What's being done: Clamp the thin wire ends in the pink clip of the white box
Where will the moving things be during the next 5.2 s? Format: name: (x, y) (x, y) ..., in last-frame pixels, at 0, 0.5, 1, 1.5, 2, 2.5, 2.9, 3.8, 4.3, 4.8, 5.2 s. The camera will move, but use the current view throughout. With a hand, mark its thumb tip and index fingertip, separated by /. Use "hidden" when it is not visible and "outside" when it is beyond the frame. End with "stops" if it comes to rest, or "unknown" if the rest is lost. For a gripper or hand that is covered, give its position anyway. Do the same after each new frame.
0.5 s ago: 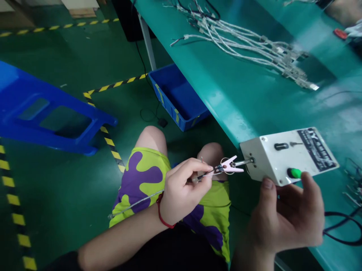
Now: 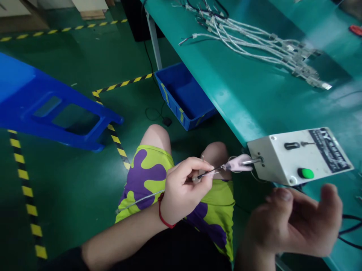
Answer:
grey braided cable with thin wire ends: (140, 201) (138, 225) (161, 247) (138, 231) (134, 227) (132, 227) (128, 229) (127, 218) (140, 197) (145, 190) (145, 190)
left hand: (210, 176)/(211, 173) (221, 206)/(225, 203) (263, 231)/(274, 233) (237, 233)/(244, 227) (227, 226)/(233, 221) (224, 209)/(233, 206) (227, 210)/(233, 222) (214, 186)/(211, 183) (212, 169)/(208, 170) (219, 169)/(215, 167) (220, 171)/(218, 168)
right hand: (278, 187)/(329, 190) (230, 204)/(232, 197) (268, 215)/(270, 214) (240, 207)/(241, 205) (236, 207)/(237, 205) (237, 208)/(242, 204) (234, 202)/(235, 196) (223, 185)/(225, 182) (253, 168)/(241, 155) (251, 162)/(243, 159) (252, 164)/(244, 159)

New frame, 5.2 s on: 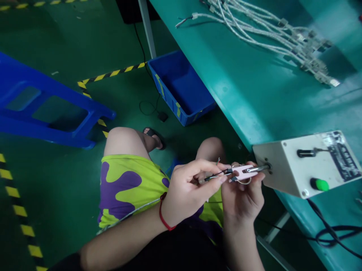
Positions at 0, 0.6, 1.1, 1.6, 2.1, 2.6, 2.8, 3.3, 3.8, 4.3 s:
grey braided cable with thin wire ends: (139, 207) (139, 208) (139, 210) (139, 209) (137, 209) (136, 214) (136, 217) (131, 218) (115, 259) outside
left hand: (225, 181)/(223, 178) (226, 180)/(227, 177) (221, 181)/(224, 176) (221, 182)/(225, 179) (222, 181)/(226, 179) (220, 182)/(225, 180) (219, 182)/(223, 180) (217, 180)/(220, 178) (217, 208)/(221, 209) (228, 262)/outside
right hand: (260, 173)/(250, 166) (264, 176)/(248, 163) (260, 179)/(246, 164) (259, 177)/(248, 162) (258, 175)/(248, 162) (263, 201)/(296, 198) (271, 190)/(328, 193) (273, 187)/(326, 188) (257, 221)/(266, 211) (239, 260)/(244, 262)

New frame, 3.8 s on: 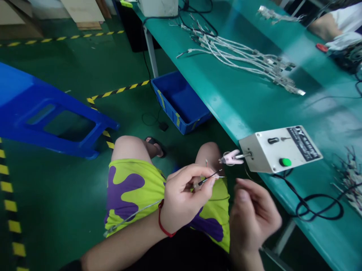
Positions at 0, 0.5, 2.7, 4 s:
grey braided cable with thin wire ends: (140, 211) (133, 251) (253, 56) hidden
bunch of grey braided cables: (244, 57) (244, 57) (244, 57) (255, 71)
left hand: (211, 181)/(213, 178) (220, 214)/(224, 216) (218, 0)/(205, 10) (234, 70)/(232, 66)
right hand: (241, 188)/(247, 180) (227, 212)/(230, 211) (304, 89)/(305, 87) (274, 80)/(276, 77)

